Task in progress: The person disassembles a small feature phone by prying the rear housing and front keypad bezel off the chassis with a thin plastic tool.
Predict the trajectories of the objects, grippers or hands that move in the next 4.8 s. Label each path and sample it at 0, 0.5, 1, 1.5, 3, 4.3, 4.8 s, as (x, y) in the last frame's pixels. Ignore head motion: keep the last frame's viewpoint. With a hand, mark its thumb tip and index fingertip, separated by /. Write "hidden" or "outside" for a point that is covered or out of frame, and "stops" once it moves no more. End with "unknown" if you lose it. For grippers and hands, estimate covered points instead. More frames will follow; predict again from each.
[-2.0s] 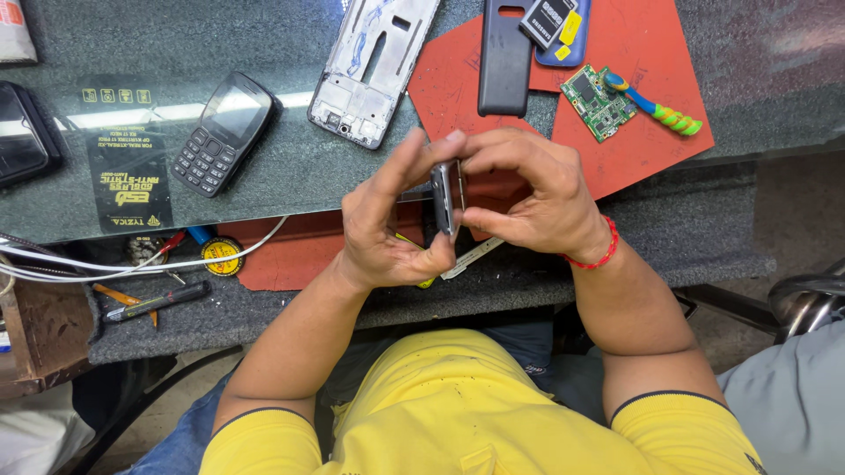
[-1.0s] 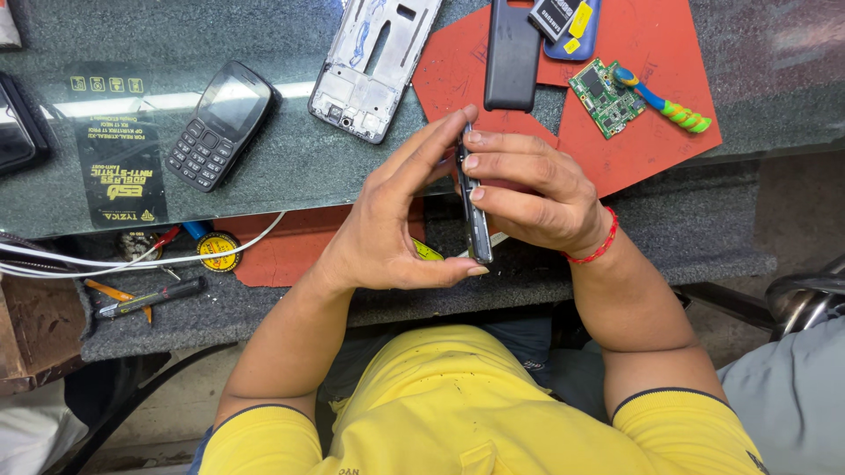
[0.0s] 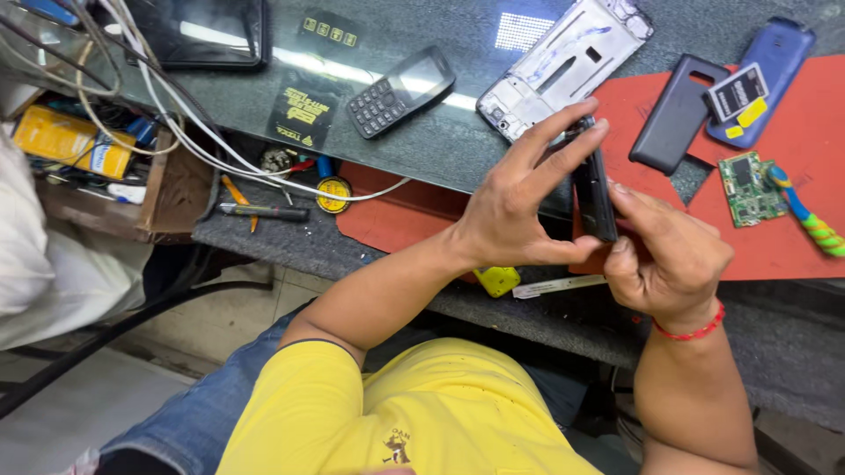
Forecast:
left hand: (595, 239)/(596, 127) (589, 229)/(595, 113) (586, 231)/(601, 115) (596, 236)/(600, 117) (600, 233)/(607, 108) (607, 240)/(606, 116) (607, 243)/(611, 121)
right hand: (624, 225)/(620, 187) (619, 225)/(617, 177) (608, 223)/(616, 183) (592, 220)/(633, 219) (616, 224)/(648, 216) (608, 237)/(646, 236) (610, 240)/(651, 241)

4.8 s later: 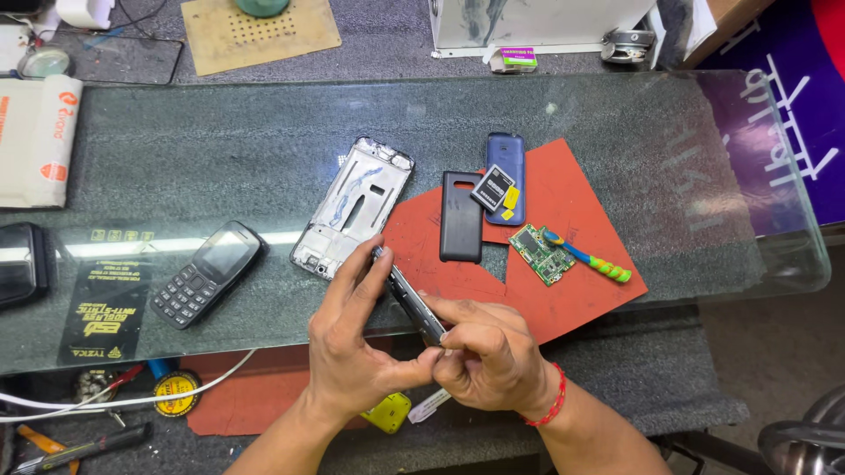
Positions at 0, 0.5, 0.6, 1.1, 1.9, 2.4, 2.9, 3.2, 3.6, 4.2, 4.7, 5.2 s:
black feature phone with gold keypad: (412, 301) (414, 304) (414, 304) (412, 303) (425, 350) (443, 344) (429, 329) (440, 346) (443, 347) (402, 315) (395, 300) (400, 304)
left hand: (440, 347)/(388, 247) (443, 349)/(391, 250) (442, 348)/(388, 250) (445, 349)/(389, 250) (424, 402)/(424, 279) (426, 389)/(443, 291) (414, 338)/(458, 314) (436, 357)/(468, 336) (436, 357)/(463, 334) (375, 314)/(422, 274) (364, 292)/(410, 260) (379, 299)/(411, 259)
right hand: (434, 342)/(458, 330) (430, 346)/(459, 334) (432, 345)/(461, 333) (433, 343)/(458, 334) (420, 392)/(432, 347) (442, 396)/(469, 278) (423, 362)/(457, 301) (422, 374)/(477, 327) (424, 363)/(477, 332) (425, 375)/(463, 301) (405, 364)/(427, 311) (406, 357)/(420, 304)

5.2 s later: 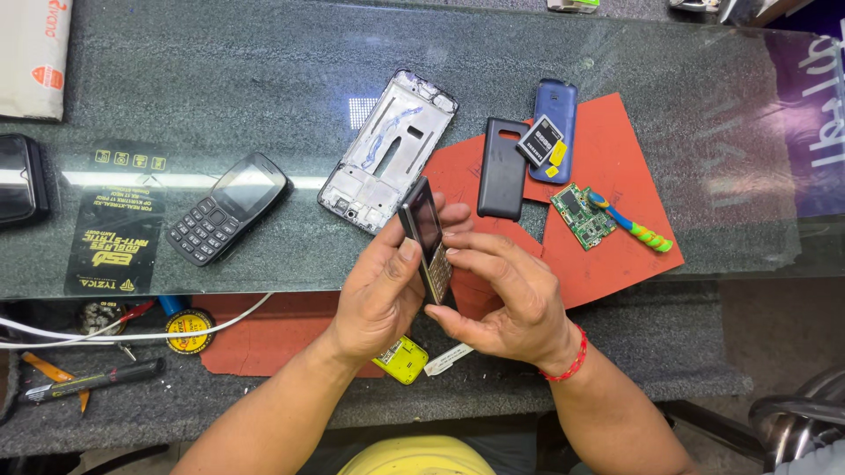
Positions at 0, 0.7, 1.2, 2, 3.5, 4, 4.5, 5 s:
black feature phone with gold keypad: (428, 251) (443, 292) (452, 309) (455, 321) (465, 318) (465, 333) (464, 333) (463, 340)
left hand: (407, 245)/(440, 199) (449, 285)/(469, 232) (456, 289)/(484, 253) (457, 291)/(486, 260) (478, 342)/(470, 344) (459, 351)/(462, 371) (457, 360)/(460, 375) (458, 356)/(453, 376)
right hand: (429, 308)/(453, 254) (446, 303)/(500, 264) (453, 316)/(507, 273) (451, 331)/(502, 302) (470, 362)/(463, 281) (468, 374)/(457, 302) (469, 377)/(451, 305) (472, 381)/(456, 306)

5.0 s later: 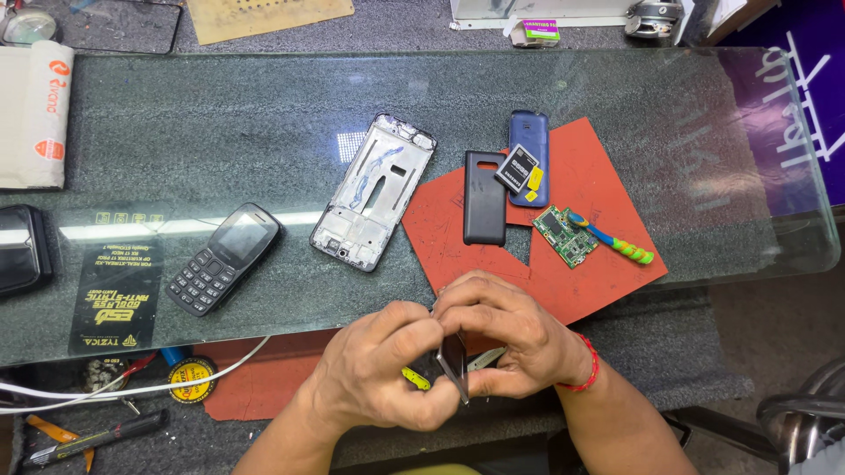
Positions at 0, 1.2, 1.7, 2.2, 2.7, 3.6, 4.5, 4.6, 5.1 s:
black feature phone with gold keypad: (452, 362) (449, 342) (468, 346) (418, 296) (423, 303) (431, 312) (434, 366) (433, 364) (437, 355)
left hand: (450, 378)/(443, 395) (478, 373)/(470, 366) (476, 359)/(464, 351) (415, 319)/(374, 280) (409, 329)/(384, 281) (426, 343)/(382, 271) (421, 343)/(440, 289) (422, 342)/(436, 289) (422, 356)/(445, 278)
right hand: (462, 399)/(444, 330) (480, 380)/(476, 348) (469, 371)/(498, 360) (431, 345)/(431, 278) (431, 360)/(437, 284) (438, 379)/(451, 287) (425, 389)/(438, 315) stops

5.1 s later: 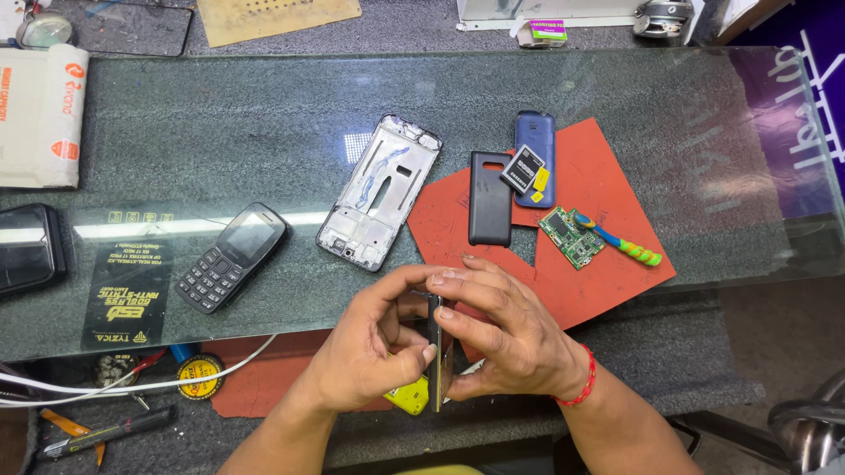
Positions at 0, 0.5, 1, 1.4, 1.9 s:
black feature phone with gold keypad: (440, 354) (441, 349) (443, 346) (443, 346) (426, 296)
left hand: (425, 355)/(449, 277) (432, 346)/(441, 272) (441, 351)/(455, 285) (440, 359)/(452, 277) (436, 331)/(403, 251)
right hand: (426, 384)/(439, 314) (431, 370)/(440, 311) (433, 366)/(438, 321) (435, 375)/(441, 335) (454, 345)/(451, 289)

